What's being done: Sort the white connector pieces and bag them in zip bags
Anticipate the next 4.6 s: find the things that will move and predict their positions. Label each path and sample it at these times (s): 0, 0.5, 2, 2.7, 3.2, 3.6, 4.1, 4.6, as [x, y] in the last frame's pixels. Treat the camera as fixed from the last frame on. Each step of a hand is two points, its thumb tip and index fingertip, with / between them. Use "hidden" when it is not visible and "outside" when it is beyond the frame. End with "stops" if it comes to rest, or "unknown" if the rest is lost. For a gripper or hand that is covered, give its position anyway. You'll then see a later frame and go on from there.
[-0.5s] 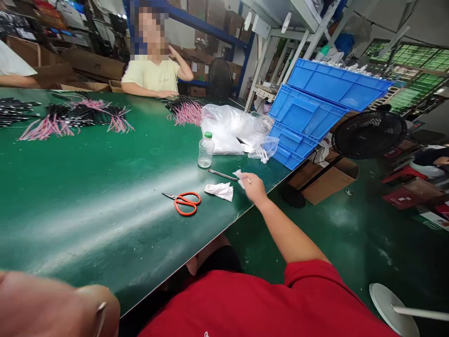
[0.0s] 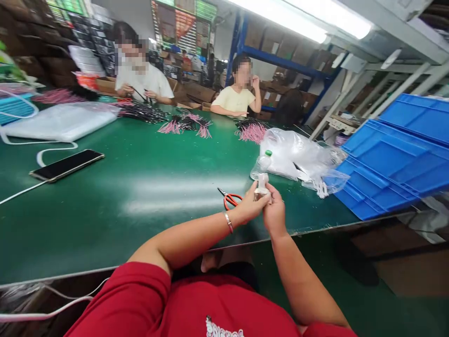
orange-handled scissors: [229, 199] [229, 197] [244, 191] [222, 170] stops
crumpled white tissue: [262, 186] hidden [162, 202] [116, 180] [242, 219] [155, 167] [230, 219] [191, 173]
clear bottle with green cap: [262, 164] [262, 164] [262, 164] [262, 164] [241, 154] [199, 156] stops
slim silver pen: [271, 192] [271, 192] [241, 184] [217, 160] stops
right hand: [262, 196]/[266, 183] [225, 209]/[220, 204] [238, 200]/[242, 192] [259, 161]/[281, 156] [234, 155]/[246, 144] [192, 157]/[202, 144] [219, 187]/[217, 178] [187, 182]/[179, 171]

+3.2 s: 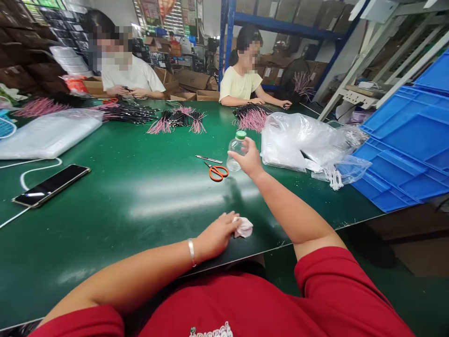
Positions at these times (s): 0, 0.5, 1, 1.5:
crumpled white tissue: [243, 227] [142, 177] [228, 230] [177, 184]
clear bottle with green cap: [236, 152] [189, 158] stops
left hand: [229, 229]/[244, 223] [143, 182]/[148, 181] [218, 229]/[230, 221] [167, 193]/[179, 181]
right hand: [228, 153]/[241, 138] [181, 161]/[191, 144] [212, 196]/[210, 183] [175, 193]/[166, 181]

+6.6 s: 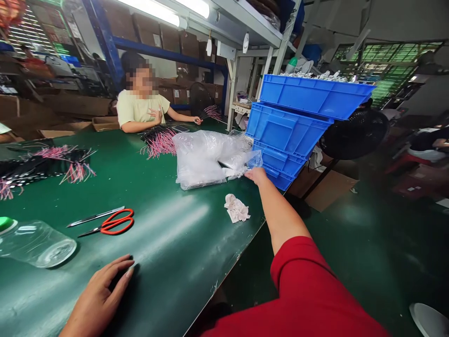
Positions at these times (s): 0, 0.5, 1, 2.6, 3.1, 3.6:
clear bag of long white strips: hidden [247, 155] [248, 141] [149, 238] [165, 266] [159, 272]
clear bag of translucent white parts: [209, 149] [209, 149] [209, 149] [209, 149] [205, 146] [158, 97]
left hand: [133, 271]/[135, 263] [136, 272]/[137, 262] [156, 244]/[156, 235] [136, 272]/[144, 264] [139, 297]/[152, 288] [154, 304]/[173, 285]

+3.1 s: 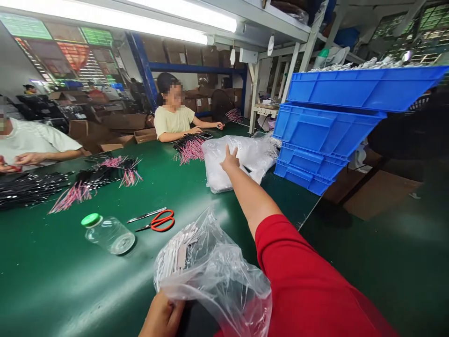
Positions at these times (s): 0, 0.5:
clear bag of translucent white parts: [233, 153] [194, 113]
left hand: [186, 292]/[194, 286] [199, 301]/[214, 286]
right hand: [220, 164]/[223, 149] [209, 95]/[206, 94]

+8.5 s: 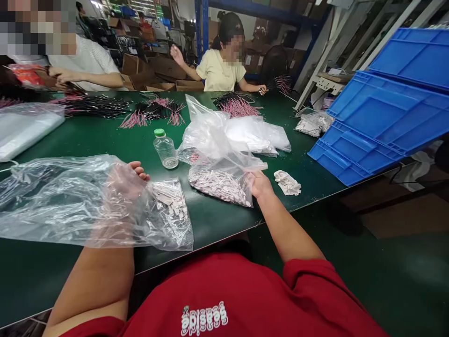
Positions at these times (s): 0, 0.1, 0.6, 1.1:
clear bag of long white strips: [133, 206] [134, 204] [135, 200] [151, 208]
left hand: [122, 163]/[137, 163] [133, 162]/[147, 164] [158, 165]/[166, 167] [177, 178]/[184, 181]
right hand: [249, 164]/[250, 161] [252, 162]/[262, 153] [220, 169]/[205, 145] [244, 125]/[235, 114]

